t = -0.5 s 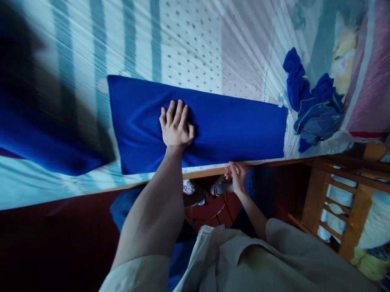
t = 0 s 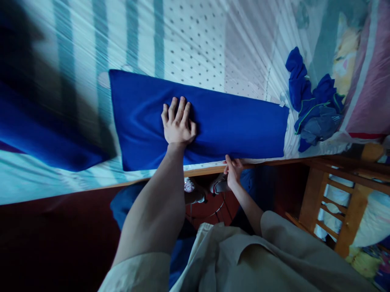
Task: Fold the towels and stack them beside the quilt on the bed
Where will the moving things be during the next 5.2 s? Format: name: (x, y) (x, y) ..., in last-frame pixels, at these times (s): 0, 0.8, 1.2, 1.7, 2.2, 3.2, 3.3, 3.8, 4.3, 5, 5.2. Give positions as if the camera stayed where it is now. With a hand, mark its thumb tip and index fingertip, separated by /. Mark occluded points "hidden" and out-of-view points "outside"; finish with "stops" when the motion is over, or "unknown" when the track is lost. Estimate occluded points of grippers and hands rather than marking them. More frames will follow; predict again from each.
blue towel with white tag: (202, 127) (202, 127) (209, 122) (212, 121) (211, 134) (290, 175) (282, 184) (256, 202) (241, 182) (236, 95) (219, 130)
left hand: (197, 121)/(192, 101) (201, 116)/(201, 102) (234, 104)/(234, 98) (241, 105)/(237, 106) (277, 167)/(244, 154) unknown
right hand: (226, 153)/(227, 160) (222, 148)/(224, 155) (220, 149)/(228, 155) (239, 154)/(240, 157) unknown

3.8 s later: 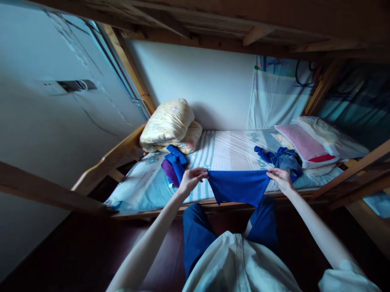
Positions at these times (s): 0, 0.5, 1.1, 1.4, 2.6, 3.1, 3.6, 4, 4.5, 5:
blue towel with white tag: (239, 186) (236, 188) (228, 159) (229, 180) (229, 181) (228, 180) (228, 178) stops
left hand: (209, 171)/(208, 170) (212, 165)/(211, 165) (209, 168)/(209, 168) (213, 194)/(214, 193) (216, 173)/(215, 175) (215, 167)/(215, 167) (214, 164)/(213, 164) (221, 168)/(218, 164) (225, 178)/(222, 173) (216, 190)/(212, 186)
right hand: (265, 172)/(266, 170) (255, 164)/(257, 163) (245, 165)/(246, 165) (244, 189)/(245, 189) (241, 173)/(240, 173) (239, 165)/(239, 165) (239, 162)/(239, 162) (231, 168)/(232, 162) (230, 175)/(233, 169) (241, 185)/(241, 181)

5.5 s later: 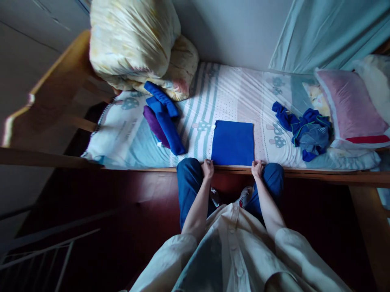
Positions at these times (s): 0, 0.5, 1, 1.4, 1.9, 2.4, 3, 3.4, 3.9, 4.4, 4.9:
blue towel with white tag: (233, 143) (233, 146) (234, 148) (234, 146) (233, 146) (233, 146) (234, 145) (234, 145) (233, 152) stops
left hand: (211, 161)/(211, 160) (209, 164)/(210, 163) (212, 166)/(213, 163) (214, 158)/(214, 157) (211, 156)/(212, 157) (211, 157)/(211, 158) (218, 162)/(219, 155) (215, 162)/(220, 155) (214, 169)/(220, 164) (213, 158)/(214, 157) (212, 157)/(212, 156)
right hand: (253, 161)/(254, 161) (253, 164)/(252, 164) (251, 167)/(251, 163) (250, 161)/(251, 160) (251, 158)/(252, 158) (252, 157)/(251, 158) (247, 159)/(245, 155) (250, 163)/(246, 157) (251, 166)/(247, 166) (251, 158)/(250, 157) (251, 158)/(252, 161)

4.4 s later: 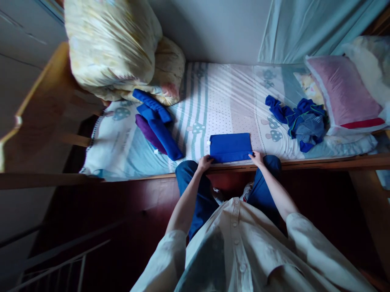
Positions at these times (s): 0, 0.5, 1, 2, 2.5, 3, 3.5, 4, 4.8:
left hand: (211, 159)/(212, 157) (210, 157)/(210, 157) (217, 163)/(218, 156) (212, 169)/(218, 163) (211, 160)/(211, 156) (210, 160)/(210, 158) (217, 164)/(218, 155) (215, 161)/(219, 154) (210, 160)/(213, 154)
right hand: (249, 155)/(249, 154) (249, 155)/(250, 157) (246, 159)/(243, 152) (251, 162)/(246, 160) (249, 155)/(248, 152) (248, 154)/(249, 154) (246, 158)/(242, 151) (247, 157)/(241, 151) (248, 155)/(246, 150)

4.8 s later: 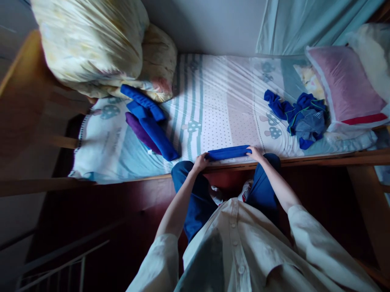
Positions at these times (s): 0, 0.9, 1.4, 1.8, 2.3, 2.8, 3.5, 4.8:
blue towel with white tag: (228, 152) (229, 151) (227, 149) (227, 146) (201, 130) (162, 110) (163, 113) (160, 119)
left hand: (208, 159)/(210, 153) (212, 153)/(207, 154) (212, 152)/(209, 151) (212, 146)/(207, 143) (192, 132)/(179, 117) (171, 120)/(163, 116) (169, 124)/(163, 120) (221, 170)/(223, 160)
right hand: (247, 153)/(245, 148) (246, 148)/(249, 143) (233, 149)/(229, 139) (220, 153)/(216, 138) (182, 129)/(186, 126) (129, 112)/(137, 107) (134, 116)/(141, 111) (297, 138)/(299, 134)

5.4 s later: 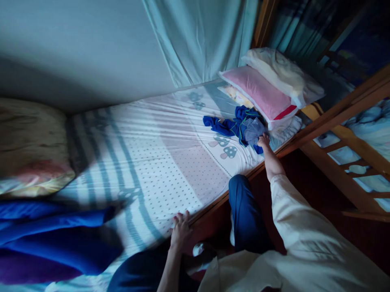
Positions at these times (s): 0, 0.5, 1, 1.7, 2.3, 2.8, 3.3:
gray-blue towel: (253, 131) (254, 132) (209, 186) (212, 283) outside outside hidden
right hand: (260, 140)/(258, 138) (263, 131)/(259, 128) (223, 169)/(215, 173) outside/(195, 248) outside outside outside

